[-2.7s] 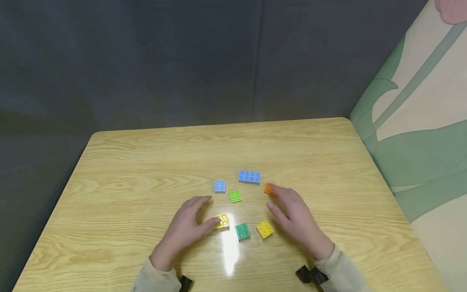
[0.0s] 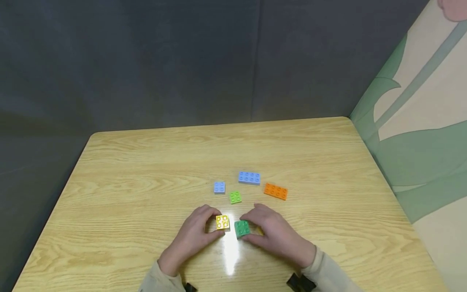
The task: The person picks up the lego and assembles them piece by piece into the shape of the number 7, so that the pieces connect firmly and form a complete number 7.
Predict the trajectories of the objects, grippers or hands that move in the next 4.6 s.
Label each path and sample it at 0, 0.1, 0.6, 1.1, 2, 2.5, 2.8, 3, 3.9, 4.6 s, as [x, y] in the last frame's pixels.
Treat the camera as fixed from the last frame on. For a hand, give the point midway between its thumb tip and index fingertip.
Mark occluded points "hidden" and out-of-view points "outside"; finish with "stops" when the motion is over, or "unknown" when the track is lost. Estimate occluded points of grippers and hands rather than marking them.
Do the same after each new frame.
dark green 2x2 brick: [242, 229] [242, 228] [238, 221] [230, 218] [221, 217] stops
right hand: [246, 230] [245, 229] [242, 223] [234, 220] [225, 221] stops

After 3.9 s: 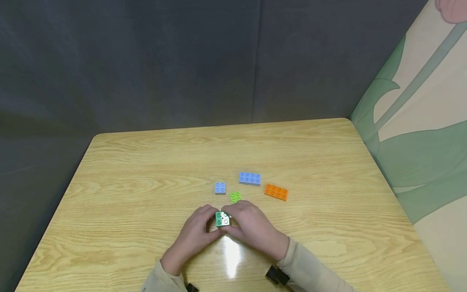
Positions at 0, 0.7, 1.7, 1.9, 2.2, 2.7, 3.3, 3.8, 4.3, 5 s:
right hand: [225, 221] [225, 221] [226, 221] [225, 221] [225, 221] [228, 220] [241, 218] [249, 219] [256, 221] [261, 226]

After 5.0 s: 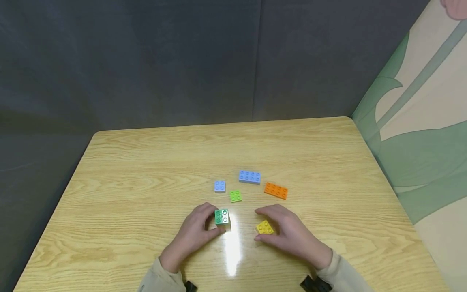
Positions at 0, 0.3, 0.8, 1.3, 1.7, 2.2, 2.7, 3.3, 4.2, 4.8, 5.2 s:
yellow 2x2 brick: [265, 228] [265, 228] [265, 228] [265, 228] [265, 228] [264, 229] [265, 229] [263, 229] [260, 221] [253, 216] [249, 215]
right hand: [260, 225] [263, 227] [265, 229] [265, 229] [265, 229] [266, 231] [267, 232] [266, 231] [262, 224] [255, 219] [251, 217]

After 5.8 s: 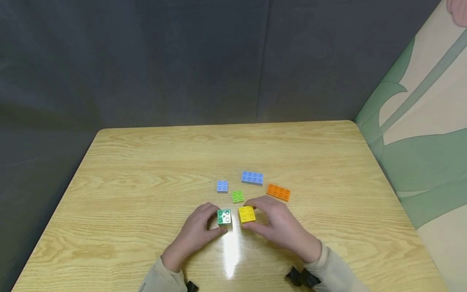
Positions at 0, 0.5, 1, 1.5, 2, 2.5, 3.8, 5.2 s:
yellow 2x2 brick: [247, 214] [244, 214] [240, 213] [237, 212] [232, 211] [227, 211] [223, 212] [223, 213]
right hand: [248, 217] [244, 216] [241, 216] [238, 214] [233, 214] [227, 214] stops

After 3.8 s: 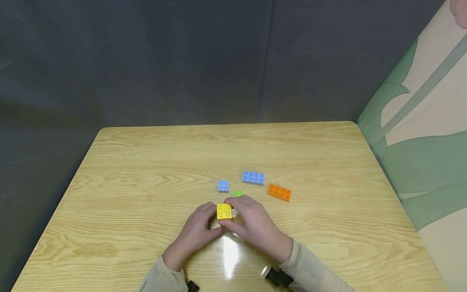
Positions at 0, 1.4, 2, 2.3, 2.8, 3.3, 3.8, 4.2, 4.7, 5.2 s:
right hand: [226, 215] [226, 215] [226, 215] [226, 215] [226, 215] [226, 216] [228, 216] [237, 214] [249, 212] [265, 206]

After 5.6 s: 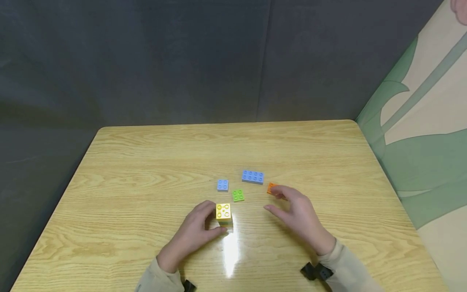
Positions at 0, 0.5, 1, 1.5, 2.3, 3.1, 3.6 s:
right hand: [274, 199] [281, 194] [285, 192] [287, 192] [288, 194] [287, 193] [278, 193]

